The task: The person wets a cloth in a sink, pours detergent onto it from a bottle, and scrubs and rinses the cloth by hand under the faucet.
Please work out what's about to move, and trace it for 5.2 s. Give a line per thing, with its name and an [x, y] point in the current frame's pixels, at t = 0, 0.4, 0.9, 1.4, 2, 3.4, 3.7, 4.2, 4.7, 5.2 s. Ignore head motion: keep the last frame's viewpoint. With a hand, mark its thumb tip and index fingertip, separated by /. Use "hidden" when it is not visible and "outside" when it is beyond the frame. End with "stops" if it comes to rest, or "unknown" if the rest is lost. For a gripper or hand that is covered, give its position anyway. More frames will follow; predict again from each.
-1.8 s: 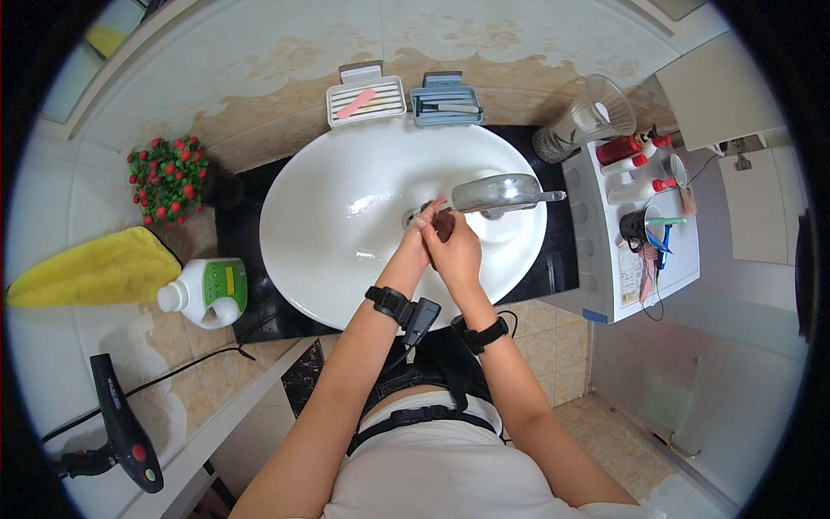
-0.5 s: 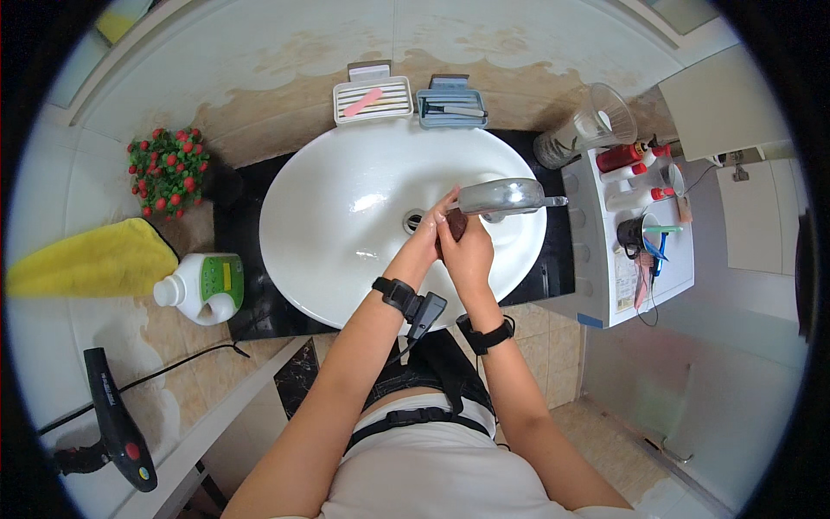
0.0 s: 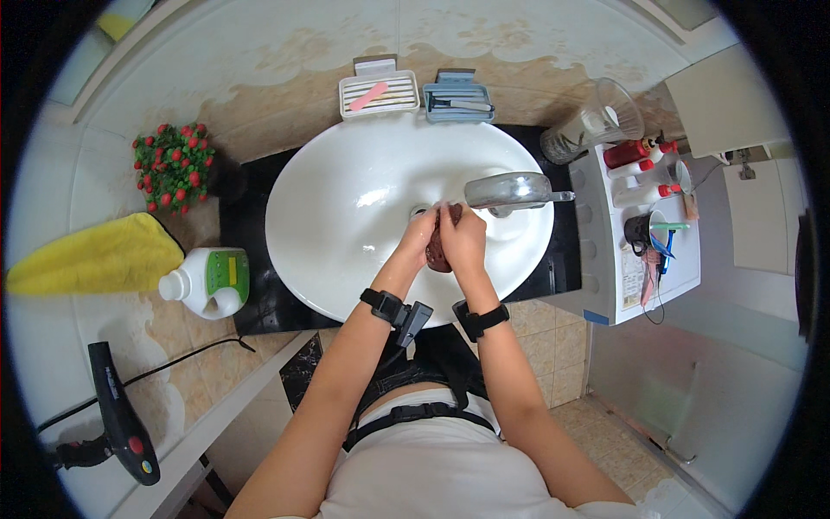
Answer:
brown cloth: [438, 247] [440, 233] [425, 224] [435, 231] [478, 233] [459, 217] [451, 212] [439, 225] [462, 217] [445, 223]
left hand: [438, 202]/[453, 210] [410, 206]/[420, 208] [382, 211]/[384, 195] [383, 206]/[398, 210] [452, 191]/[460, 203] [441, 187]/[461, 199] [435, 193]/[453, 200] [418, 205]/[436, 204] [453, 189]/[467, 193] [412, 206]/[421, 207]
right hand: [445, 205]/[452, 217] [471, 204]/[464, 201] [475, 196]/[463, 189] [474, 187]/[461, 203] [521, 206]/[500, 201] [445, 217]/[465, 205] [442, 212]/[450, 211] [454, 199]/[449, 195] [451, 208]/[467, 207] [480, 191]/[469, 188]

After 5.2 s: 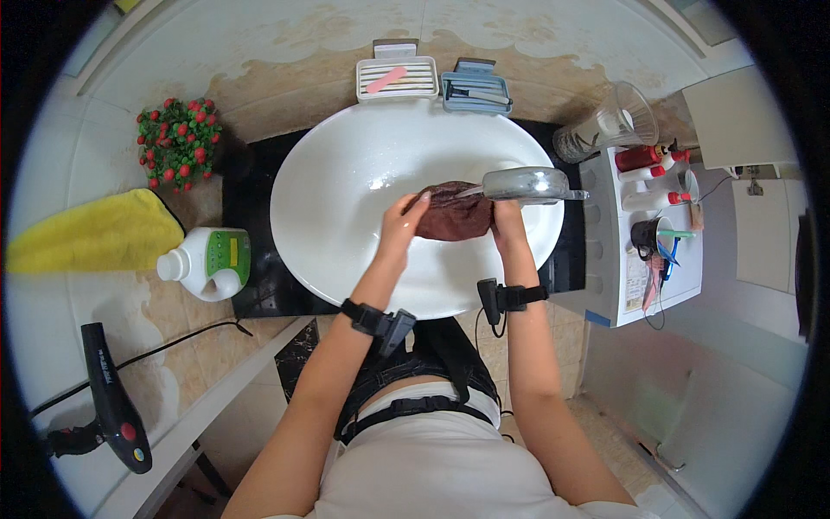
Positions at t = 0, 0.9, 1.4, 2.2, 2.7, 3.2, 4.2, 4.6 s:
brown cloth: [454, 213] [455, 210] [454, 220] [454, 199] [429, 226] [413, 234] [400, 202] [410, 201]
left hand: [422, 194]/[430, 196] [398, 227]/[401, 215] [437, 191]/[464, 194] [462, 183]/[466, 178] [418, 199]/[426, 203] [392, 224]/[400, 212] [399, 195]/[380, 216] [274, 204]/[286, 216]
right hand: [492, 183]/[480, 179] [468, 187]/[454, 184] [473, 193]/[462, 193] [585, 208]/[588, 194] [561, 225]/[573, 206] [444, 226]/[443, 213] [432, 183]/[411, 180] [441, 174]/[423, 179]

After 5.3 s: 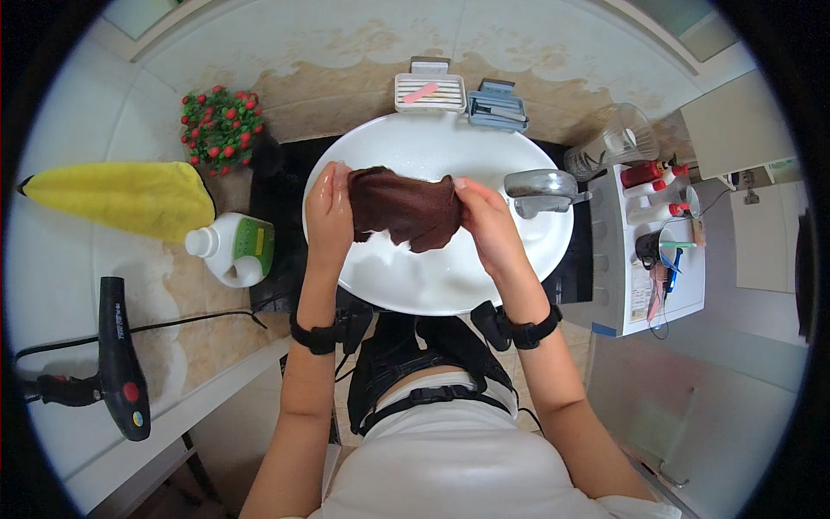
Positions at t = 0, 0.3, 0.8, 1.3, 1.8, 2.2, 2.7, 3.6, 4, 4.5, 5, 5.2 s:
brown cloth: [402, 208] [402, 206] [396, 208] [431, 221] [443, 216] [438, 226] [411, 238] [439, 240] [415, 260] [411, 246] [410, 252] [413, 253]
left hand: [339, 166]/[348, 177] [386, 148]/[400, 161] [379, 146]/[391, 155] [408, 193]/[395, 190] [431, 262]/[407, 198] [399, 216]/[403, 206] [396, 218]/[406, 216] [425, 231]/[429, 219] [418, 273]/[418, 263] [426, 263]/[417, 260] [425, 255]/[426, 257] [430, 259]/[428, 262]
right hand: [460, 181]/[440, 190] [419, 226]/[434, 212] [463, 240]/[456, 230] [450, 226]/[425, 240] [452, 196]/[443, 210] [471, 225]/[461, 232] [419, 269]/[423, 203] [420, 249]/[428, 257] [429, 273]/[440, 266] [430, 242]/[431, 242] [425, 230]/[423, 226] [425, 233]/[424, 228]

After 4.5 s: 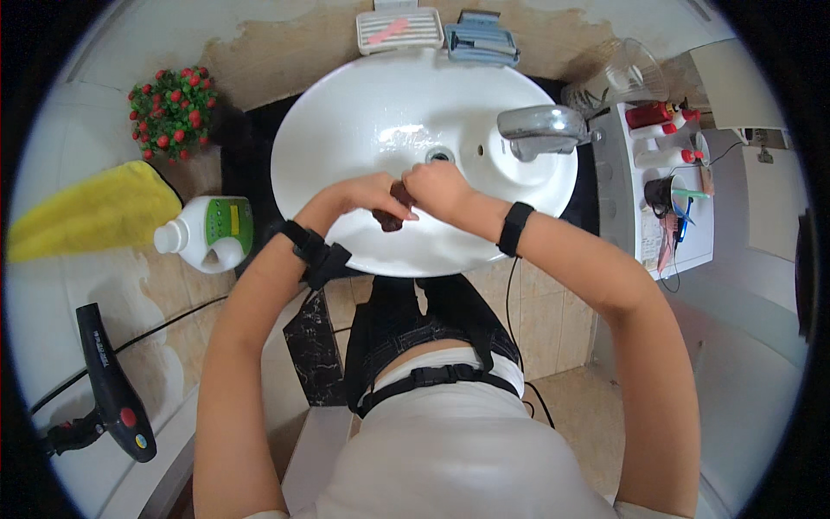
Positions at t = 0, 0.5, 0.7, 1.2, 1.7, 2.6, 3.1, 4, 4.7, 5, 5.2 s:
brown cloth: [396, 202] [395, 210] [398, 211] [409, 196] [418, 200] [406, 216] [407, 193] [400, 223] [411, 212] [434, 219] [456, 222]
left hand: [414, 221]/[404, 218] [411, 212]/[413, 214] [417, 216]/[416, 219] [425, 212]/[414, 214] [427, 224]/[406, 222] [394, 202]/[407, 180] [396, 193]/[399, 183] [422, 229]/[423, 233] [427, 226]/[419, 230] [444, 241]/[438, 239] [471, 242]/[454, 244]
right hand: [416, 196]/[418, 196] [409, 183]/[407, 178] [409, 187]/[408, 182] [419, 188]/[420, 182] [419, 200]/[424, 186] [409, 249]/[426, 241] [424, 207]/[432, 206] [409, 194]/[412, 190] [422, 194]/[426, 190] [440, 203]/[445, 198] [458, 208]/[460, 202]

